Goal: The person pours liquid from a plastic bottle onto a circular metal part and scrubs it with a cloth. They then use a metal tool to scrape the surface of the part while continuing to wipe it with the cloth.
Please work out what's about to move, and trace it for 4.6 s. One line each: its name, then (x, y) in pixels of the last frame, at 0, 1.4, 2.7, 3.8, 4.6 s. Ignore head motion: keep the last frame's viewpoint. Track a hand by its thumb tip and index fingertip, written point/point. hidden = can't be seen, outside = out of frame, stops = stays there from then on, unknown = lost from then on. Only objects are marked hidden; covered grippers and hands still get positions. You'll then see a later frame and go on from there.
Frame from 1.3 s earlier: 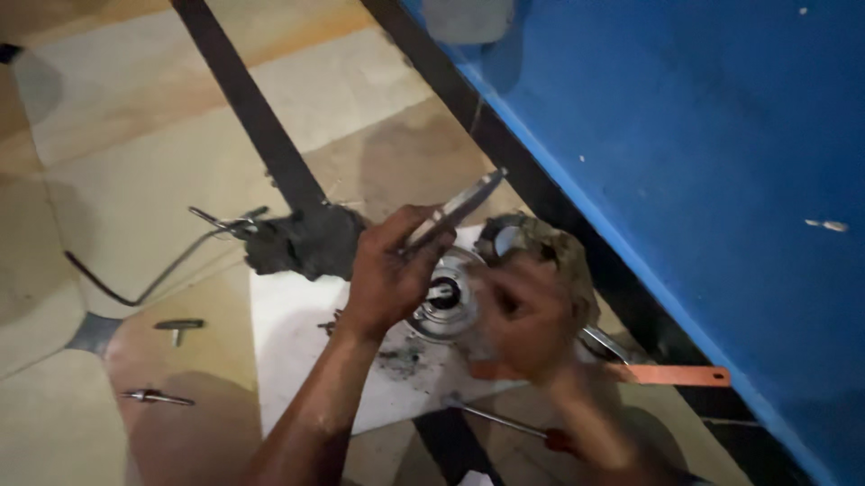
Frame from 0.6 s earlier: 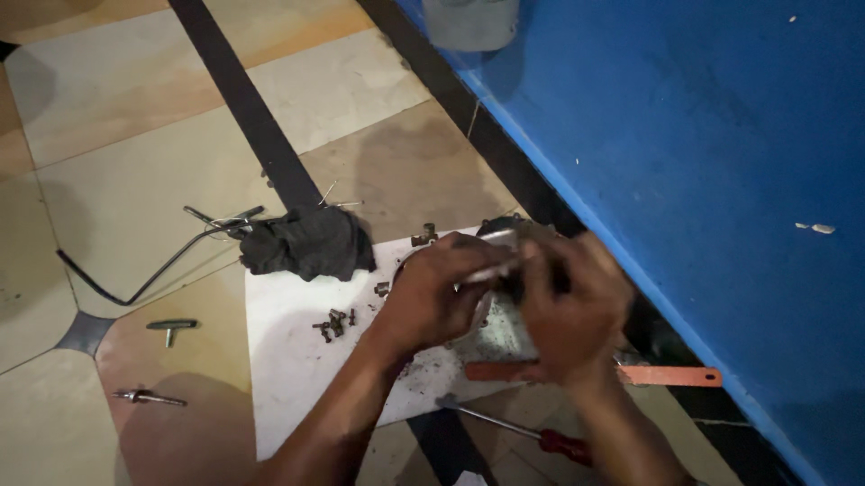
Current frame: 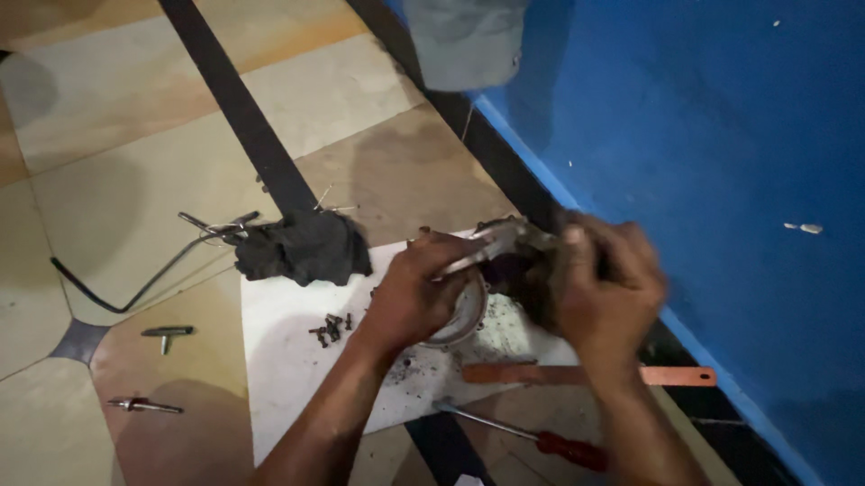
round metal cover plate: (487, 248) (482, 247) (482, 244) (484, 247) (524, 281)
small dark abrasive piece: (566, 220) (521, 233) hidden hidden (576, 220)
left hand: (475, 276)/(485, 243) (467, 274)/(483, 239) (467, 273)/(486, 241) (466, 273)/(485, 241) (528, 311)/(531, 278)
right hand: (561, 233)/(565, 222) (514, 249)/(517, 235) (505, 256)/(506, 240) (509, 252)/(511, 236) (578, 228)/(577, 223)

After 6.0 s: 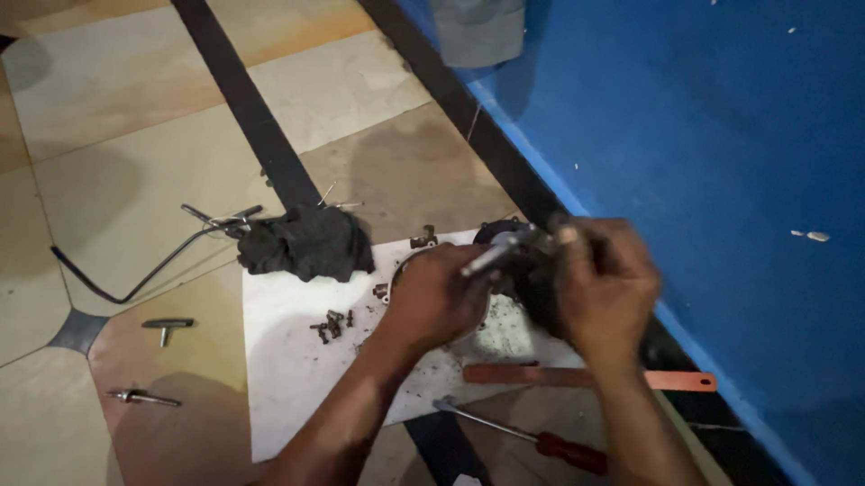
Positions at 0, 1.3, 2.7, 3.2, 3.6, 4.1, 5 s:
round metal cover plate: (497, 254) (488, 259) (490, 253) (490, 255) (496, 256) (515, 266) (506, 253)
small dark abrasive piece: (557, 223) hidden hidden hidden hidden (582, 227) (541, 230)
left hand: (488, 284)/(495, 267) (483, 283)/(497, 251) (483, 279)/(494, 249) (483, 279)/(495, 249) (484, 282)/(495, 252) (500, 290)/(501, 269) (494, 284)/(505, 252)
right hand: (557, 236)/(559, 231) (534, 247)/(534, 235) (535, 247)/(534, 238) (535, 246)/(536, 239) (538, 241)/(539, 232) (597, 228)/(586, 229) (537, 239)/(537, 232)

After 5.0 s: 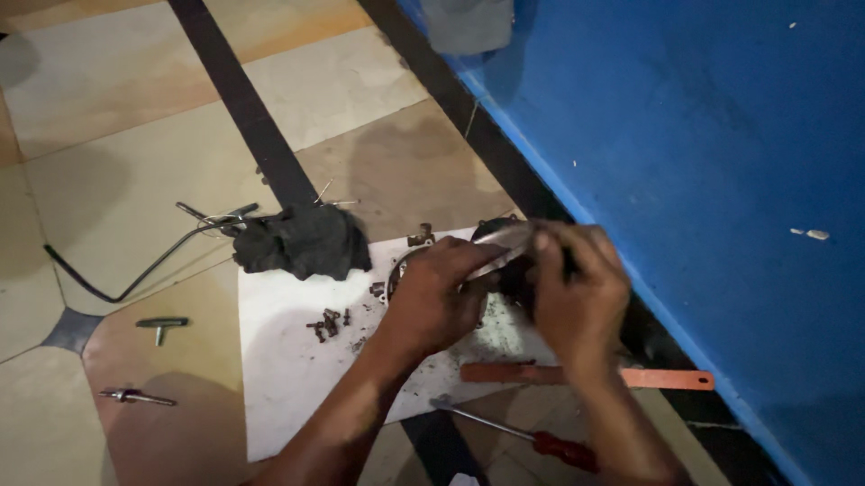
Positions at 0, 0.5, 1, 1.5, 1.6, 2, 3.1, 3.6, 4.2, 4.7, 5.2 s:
round metal cover plate: (501, 250) (492, 244) (492, 263) (515, 279) (467, 238) (437, 208) (467, 232) (487, 260) (474, 266) (494, 248) (490, 277)
dirty brown cloth: (516, 283) (516, 283) (516, 283) (516, 283) (516, 283) (528, 271) (540, 246) (527, 314) (497, 281) (648, 237) (524, 293)
small dark abrasive piece: (537, 227) (532, 231) (528, 234) (545, 222) (624, 231) hidden hidden hidden hidden hidden hidden
left hand: (490, 281)/(501, 249) (475, 275)/(485, 245) (483, 295)/(498, 275) (486, 301)/(511, 285) (456, 261)/(463, 238) (436, 229)/(426, 209) (466, 252)/(466, 228) (505, 315)/(526, 297) (476, 286)/(495, 254) (487, 275)/(490, 250) (485, 293)/(500, 267)
right hand: (533, 236)/(533, 228) (517, 241)/(517, 228) (526, 242)/(526, 242) (559, 232)/(560, 234) (631, 213)/(627, 211) (543, 264)/(565, 252) (572, 246)/(570, 228) (537, 247)/(532, 241) (514, 269)/(508, 239) (667, 218)/(643, 204) (545, 263)/(532, 246)

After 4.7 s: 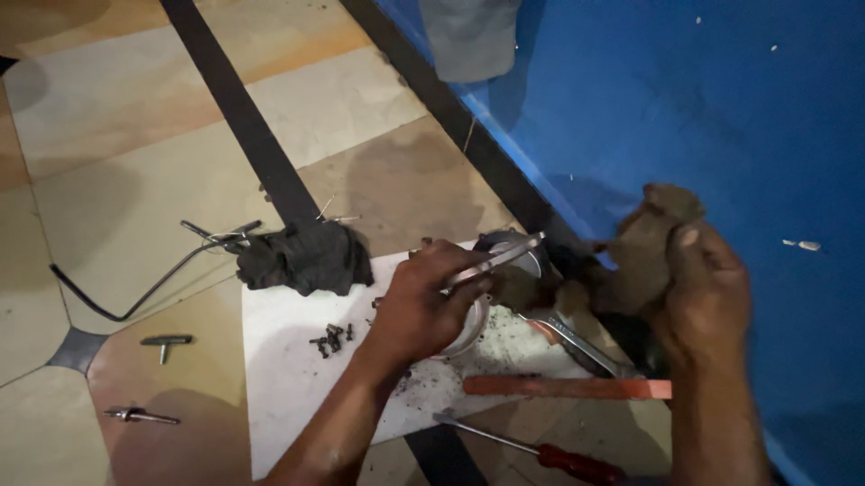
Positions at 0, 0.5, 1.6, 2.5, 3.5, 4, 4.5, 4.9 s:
round metal cover plate: (495, 261) (490, 289) (464, 235) (502, 300) (516, 250) (506, 261) (491, 299) (479, 266)
dirty brown cloth: (641, 257) (525, 307) (568, 258) (545, 253) (493, 264) (482, 262) (531, 257) (505, 343)
left hand: (488, 287)/(490, 262) (487, 304)/(501, 279) (450, 249)/(448, 232) (472, 265)/(509, 270) (449, 246)/(484, 264) (445, 249)/(471, 271) (469, 263)/(484, 284) (431, 235)/(459, 239)
right hand: (662, 229)/(639, 216) (544, 274)/(531, 257) (576, 246)/(579, 219) (529, 264)/(528, 260) (488, 288)/(489, 268) (486, 290)/(482, 274) (522, 257)/(522, 238) (592, 264)/(616, 218)

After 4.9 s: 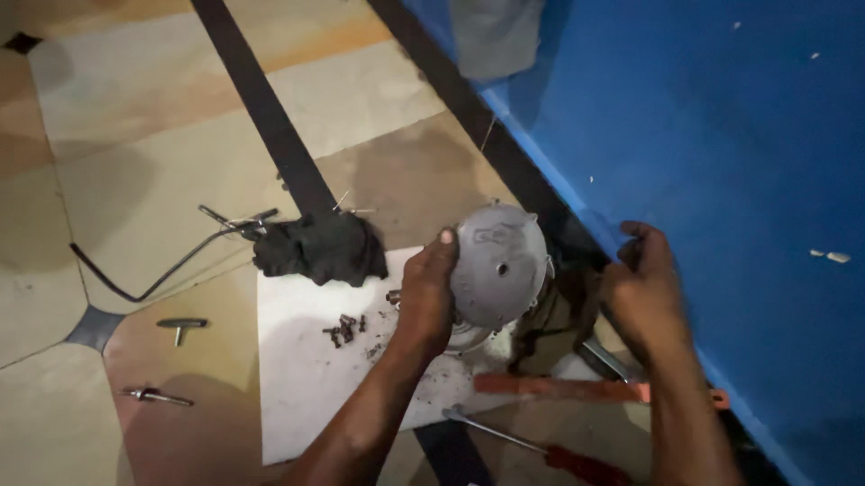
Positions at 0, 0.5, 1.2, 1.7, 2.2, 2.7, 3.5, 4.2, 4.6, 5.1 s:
round metal cover plate: (499, 267) (524, 253) (513, 256) (510, 262) (507, 266) (507, 265) (507, 265) (549, 287) (518, 253) (516, 254)
small dark abrasive piece: hidden (560, 235) hidden hidden hidden hidden hidden (609, 235) (563, 238) hidden
left hand: (453, 235)/(479, 240) (519, 284)/(522, 245) (506, 285)/(515, 253) (508, 284)/(514, 259) (502, 283)/(512, 254) (500, 286)/(510, 256) (498, 283)/(505, 257) (549, 310)/(557, 265) (511, 290)/(518, 256) (502, 288)/(510, 259)
right hand: (610, 271)/(635, 226) (566, 254)/(562, 235) (532, 266)/(532, 252) (532, 265)/(527, 249) (536, 261)/(536, 245) (538, 258)/(536, 244) (536, 261)/(535, 245) (612, 242)/(605, 236) (569, 250)/(575, 233) (523, 270)/(524, 257)

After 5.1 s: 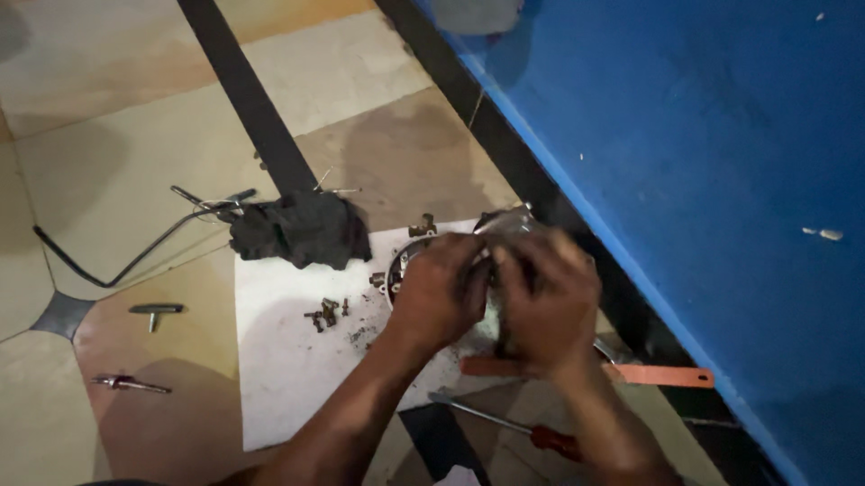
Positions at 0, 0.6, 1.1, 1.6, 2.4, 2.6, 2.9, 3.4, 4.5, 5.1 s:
round metal cover plate: (503, 232) (492, 240) (487, 232) (505, 247) (506, 227) (493, 250) (497, 229) (507, 238) (499, 234) (496, 239)
left hand: (487, 268)/(496, 237) (479, 265)/(488, 238) (477, 259)/(490, 233) (492, 275)/(501, 256) (485, 260)/(495, 237) (505, 282)/(520, 258) (480, 261)/(489, 242) (481, 265)/(490, 245) (475, 260)/(491, 230) (477, 268)/(498, 234)
right hand: (509, 249)/(510, 235) (511, 238)/(519, 233) (505, 248)/(512, 234) (502, 248)/(507, 229) (506, 255)/(509, 244) (524, 243)/(525, 233) (529, 249)/(530, 243) (518, 245)/(528, 247) (501, 250)/(504, 233) (515, 241)/(520, 225)

